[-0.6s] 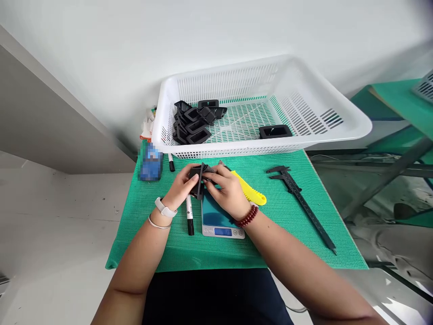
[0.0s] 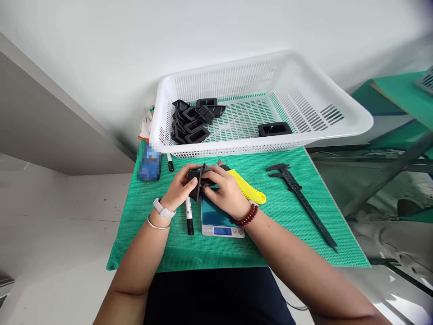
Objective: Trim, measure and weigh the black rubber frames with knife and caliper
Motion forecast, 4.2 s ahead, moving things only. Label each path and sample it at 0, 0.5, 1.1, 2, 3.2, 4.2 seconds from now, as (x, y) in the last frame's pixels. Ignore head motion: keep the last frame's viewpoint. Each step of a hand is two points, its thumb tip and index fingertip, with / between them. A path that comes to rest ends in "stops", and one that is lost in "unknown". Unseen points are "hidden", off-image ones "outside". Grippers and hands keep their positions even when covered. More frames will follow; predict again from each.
left hand: (198, 177)/(202, 169) (186, 164)/(186, 162) (177, 166)/(169, 161) (177, 167)/(173, 165) (162, 163)/(146, 158) (163, 163)/(142, 159)

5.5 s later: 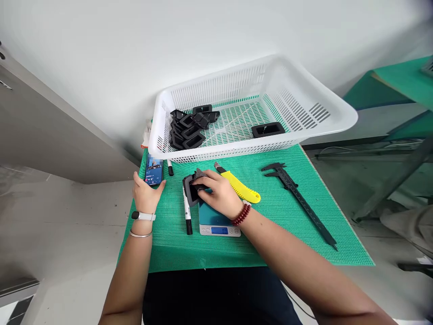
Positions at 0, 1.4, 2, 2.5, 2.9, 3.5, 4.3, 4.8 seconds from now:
black rubber frame: (191, 190) (200, 183) stops
black plastic insert piece: (202, 181) (213, 177) (209, 185) (205, 192) (204, 194) (207, 190) (208, 184) (211, 196)
left hand: (164, 181)/(134, 172) (196, 169)/(203, 173) (206, 184)/(200, 175) (193, 175)/(199, 175) (193, 173)/(199, 176) (196, 173)/(202, 178) (188, 173)/(198, 172) (199, 184)/(197, 177)
right hand: (201, 187)/(192, 186) (209, 183)/(204, 176) (206, 189)/(202, 191) (206, 191)/(198, 188) (204, 194)/(195, 193) (207, 190)/(198, 190) (207, 187)/(200, 190) (204, 196)/(199, 202)

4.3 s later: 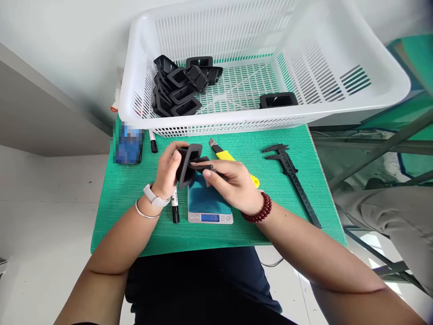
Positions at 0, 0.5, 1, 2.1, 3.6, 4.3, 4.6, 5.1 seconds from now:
black rubber frame: (189, 164) (187, 167) (173, 156) (197, 167) (191, 166) stops
black plastic insert piece: (204, 167) (205, 181) (212, 160) (211, 169) (194, 180) (195, 177) (197, 177) (203, 165)
left hand: (177, 150)/(190, 150) (191, 167)/(189, 157) (155, 158)/(164, 145) (183, 158)/(197, 140) (181, 152)/(195, 154) (181, 152)/(195, 154) (184, 152)/(197, 154) (187, 154)/(197, 151)
right hand: (203, 171)/(192, 174) (196, 181)/(189, 189) (218, 167)/(203, 161) (206, 168)/(197, 172) (198, 182)/(186, 172) (199, 179)/(186, 169) (199, 178)/(187, 170) (203, 174)/(190, 163)

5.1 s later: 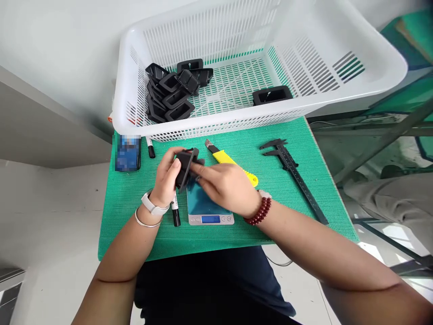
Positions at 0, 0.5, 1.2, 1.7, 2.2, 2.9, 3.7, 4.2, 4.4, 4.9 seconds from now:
black rubber frame: (186, 168) (187, 167) (186, 167) (180, 163) (185, 168) (186, 170) (195, 166) (189, 170) (190, 171) (195, 165)
black plastic insert piece: (198, 168) (197, 168) (193, 175) (196, 165) (200, 189) (190, 181) (214, 172) (206, 176) (204, 179) (215, 165)
left hand: (180, 159)/(190, 154) (179, 158)/(189, 155) (181, 158)/(189, 155) (171, 155)/(180, 151) (175, 176)/(183, 151) (176, 156)/(187, 157) (188, 179)/(194, 149) (189, 180)/(189, 153) (185, 172)/(194, 157) (199, 172)/(196, 150)
right hand: (198, 177)/(185, 167) (199, 176)/(185, 168) (198, 180)/(185, 172) (199, 175)/(183, 164) (189, 181)/(203, 194) (190, 188)/(179, 179) (205, 164)/(220, 178) (200, 175)/(203, 187) (195, 181)/(211, 193) (210, 163)/(230, 175)

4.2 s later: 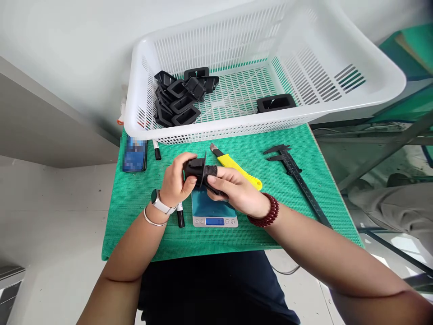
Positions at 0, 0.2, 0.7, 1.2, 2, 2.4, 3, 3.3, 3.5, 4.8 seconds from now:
black rubber frame: (197, 172) (197, 173) (202, 168) (201, 163) (205, 171) (202, 164) (206, 177) (205, 169) (206, 165) (207, 169)
black plastic insert piece: (213, 178) (211, 180) (221, 168) (220, 166) (218, 169) (222, 166) (224, 176) (222, 166) (223, 166) (224, 173)
left hand: (197, 181)/(197, 155) (193, 174)/(201, 160) (205, 174)/(203, 153) (207, 173)/(201, 153) (206, 174)/(205, 162) (207, 174)/(202, 155) (208, 178)/(205, 167) (208, 174)/(202, 159) (210, 175)/(204, 156) (209, 179)/(206, 157)
right hand: (208, 177)/(210, 188) (203, 183)/(217, 195) (217, 166)/(235, 178) (215, 162)/(224, 177) (210, 168)/(228, 184) (217, 161)/(236, 177) (221, 173)/(235, 193) (218, 161)/(234, 177) (216, 161)/(234, 177) (218, 167)/(236, 183)

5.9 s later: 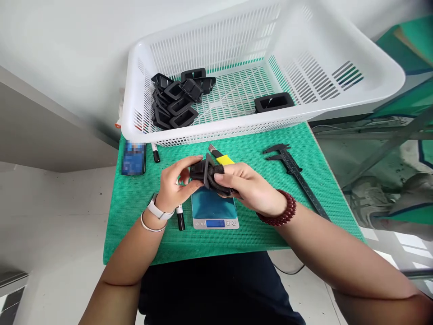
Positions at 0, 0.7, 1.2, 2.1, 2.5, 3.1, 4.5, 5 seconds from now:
black rubber frame: (202, 172) (198, 181) (198, 183) (196, 176) (194, 179) (195, 172) (198, 183) (197, 181)
black plastic insert piece: (219, 179) (209, 188) (203, 198) (200, 188) (197, 193) (205, 179) (207, 189) (208, 184)
left hand: (204, 183)/(201, 159) (193, 170)/(200, 168) (194, 162)/(201, 167) (184, 160)/(195, 159) (183, 164)/(195, 162) (183, 168)/(197, 155) (189, 170)/(199, 178) (190, 171)/(197, 171)
right hand: (213, 173)/(232, 189) (204, 194)/(220, 207) (203, 201)/(194, 203) (201, 191)/(196, 190) (196, 200)/(188, 189) (209, 176)/(198, 167) (201, 193)/(213, 204) (202, 183)/(221, 198)

